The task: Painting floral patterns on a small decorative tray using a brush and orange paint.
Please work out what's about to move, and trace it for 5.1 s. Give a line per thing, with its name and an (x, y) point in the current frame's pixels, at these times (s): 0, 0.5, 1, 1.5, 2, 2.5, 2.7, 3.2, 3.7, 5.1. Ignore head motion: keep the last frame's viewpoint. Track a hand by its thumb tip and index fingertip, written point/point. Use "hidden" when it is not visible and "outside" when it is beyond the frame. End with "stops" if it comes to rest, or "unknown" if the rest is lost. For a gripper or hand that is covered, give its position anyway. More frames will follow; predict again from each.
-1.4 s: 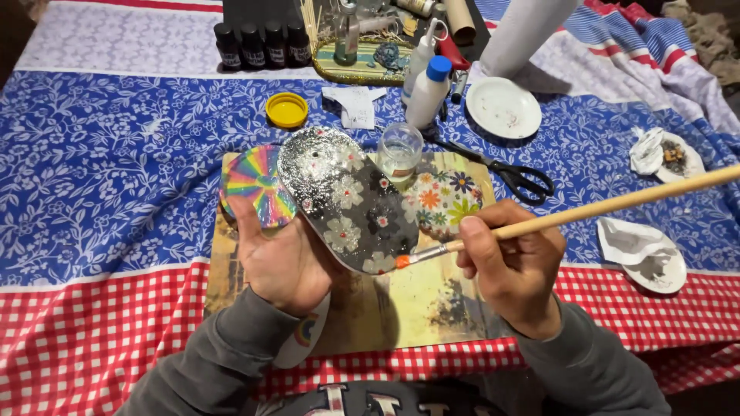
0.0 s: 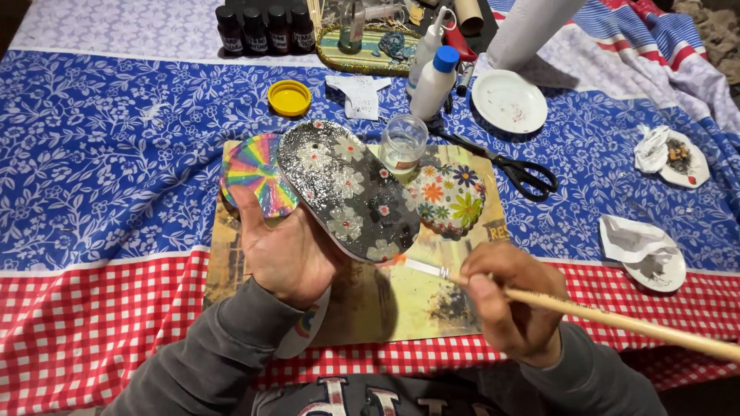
black oval floral tray: (348, 192) (352, 192) (354, 193) (367, 203) (368, 206) (368, 209) (372, 209) (373, 211) (365, 201) (365, 205)
long wooden paintbrush with orange bristles: (567, 307) (538, 326) (541, 304) (553, 277) (522, 272) (552, 238) (553, 222) (563, 245) (583, 209) (563, 271)
left hand: (230, 185)/(348, 157) (234, 191)/(346, 159) (237, 193)/(350, 162) (255, 197)/(367, 179) (257, 192)/(374, 177) (258, 194)/(376, 183) (260, 195)/(377, 185) (258, 190)/(370, 177) (246, 189)/(357, 174) (254, 188)/(357, 172)
right hand: (475, 273)/(467, 267) (447, 276)/(439, 275) (438, 265)/(432, 263) (425, 248)/(421, 250) (416, 241)/(413, 243) (429, 239)/(424, 248) (436, 221)/(432, 229) (456, 241)/(448, 250) (491, 209)/(483, 222) (442, 256)/(448, 262)

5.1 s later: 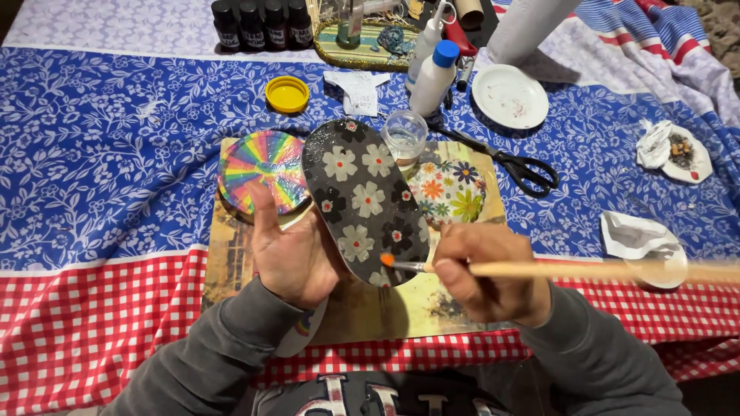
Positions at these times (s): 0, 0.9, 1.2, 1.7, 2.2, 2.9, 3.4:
long wooden paintbrush with orange bristles: (567, 269) (593, 301) (566, 326) (575, 324) (552, 340) (596, 277) (584, 317)
left hand: (252, 185)/(357, 169) (242, 175)/(348, 157) (239, 172)/(343, 152) (243, 170)/(344, 149) (243, 169)/(343, 148) (245, 172)/(356, 158) (258, 168)/(342, 160)
right hand: (444, 255)/(449, 260) (499, 243)/(496, 247) (505, 279)/(507, 265) (496, 290)/(489, 279) (496, 291)/(495, 280) (531, 246)/(520, 244) (521, 296)/(506, 292)

